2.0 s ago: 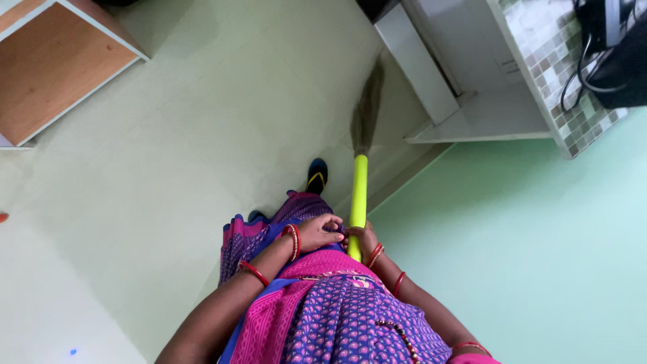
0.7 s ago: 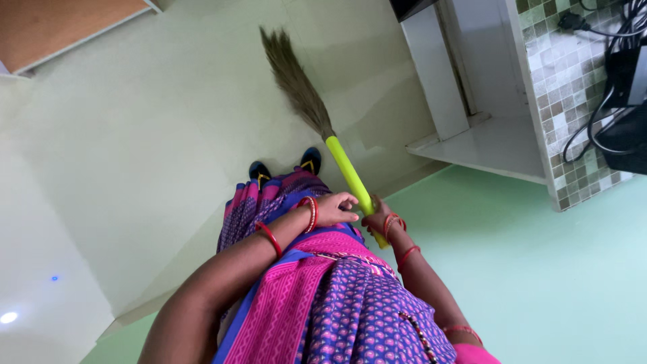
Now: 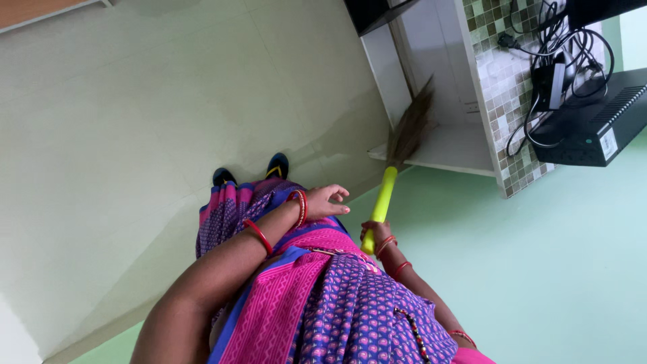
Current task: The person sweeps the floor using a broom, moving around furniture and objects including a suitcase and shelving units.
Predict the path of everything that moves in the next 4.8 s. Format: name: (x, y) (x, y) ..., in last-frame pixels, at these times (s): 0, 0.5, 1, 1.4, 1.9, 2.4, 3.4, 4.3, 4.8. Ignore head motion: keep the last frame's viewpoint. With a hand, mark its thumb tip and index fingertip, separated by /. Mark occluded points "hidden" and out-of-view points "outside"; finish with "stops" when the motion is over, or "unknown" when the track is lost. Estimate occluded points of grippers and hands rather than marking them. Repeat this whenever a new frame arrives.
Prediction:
grass broom with neon yellow handle: (391, 171) (358, 131) (318, 153) (358, 172) (356, 58) (318, 1) outside (217, 89) (229, 129)
left hand: (346, 212)/(345, 194) (330, 210)/(330, 195) (324, 208)/(328, 192) (308, 178)/(310, 164) (303, 144)/(297, 137) (303, 130)/(293, 126) (309, 133)/(299, 128) (286, 173)/(278, 163) (284, 209)/(277, 194)
right hand: (365, 222)/(370, 220) (345, 193)/(351, 191) (334, 242)/(347, 217) (335, 208)/(335, 210) (333, 100)/(334, 102) (324, 70)/(330, 59) (339, 77)/(345, 57) (286, 134)/(271, 112) (311, 193)/(304, 163)

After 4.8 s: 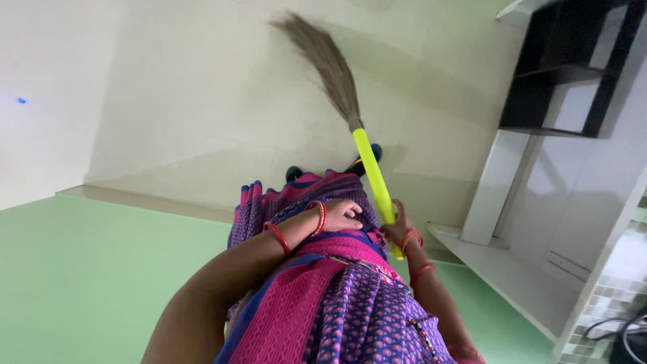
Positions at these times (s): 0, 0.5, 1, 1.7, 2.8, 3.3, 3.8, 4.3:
grass broom with neon yellow handle: (359, 132) (438, 188) (379, 115) (360, 135) (230, 139) (175, 124) (361, 156) (296, 180)
left hand: (360, 226)/(358, 209) (377, 213)/(373, 199) (367, 215)/(360, 201) (361, 224)/(354, 206) (259, 194)/(257, 178) (255, 188)/(251, 169) (314, 198)/(315, 178) (297, 196)/(295, 178)
right hand: (381, 228)/(393, 201) (418, 213)/(422, 217) (380, 187)/(391, 173) (398, 221)/(403, 198) (258, 187)/(258, 188) (251, 176)/(251, 162) (358, 194)/(358, 200) (320, 202)/(319, 202)

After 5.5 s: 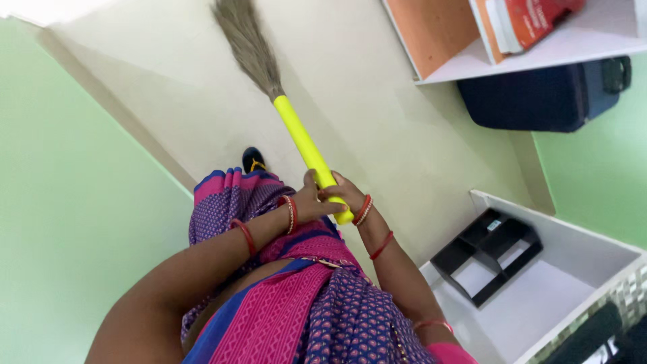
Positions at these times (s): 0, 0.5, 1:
grass broom with neon yellow handle: (280, 100) (421, 204) (449, 234)
left hand: (343, 207)/(310, 169) (384, 251)/(380, 231) (432, 252)/(423, 233)
right hand: (321, 190)/(316, 178) (380, 272)/(384, 265) (434, 242)/(433, 243)

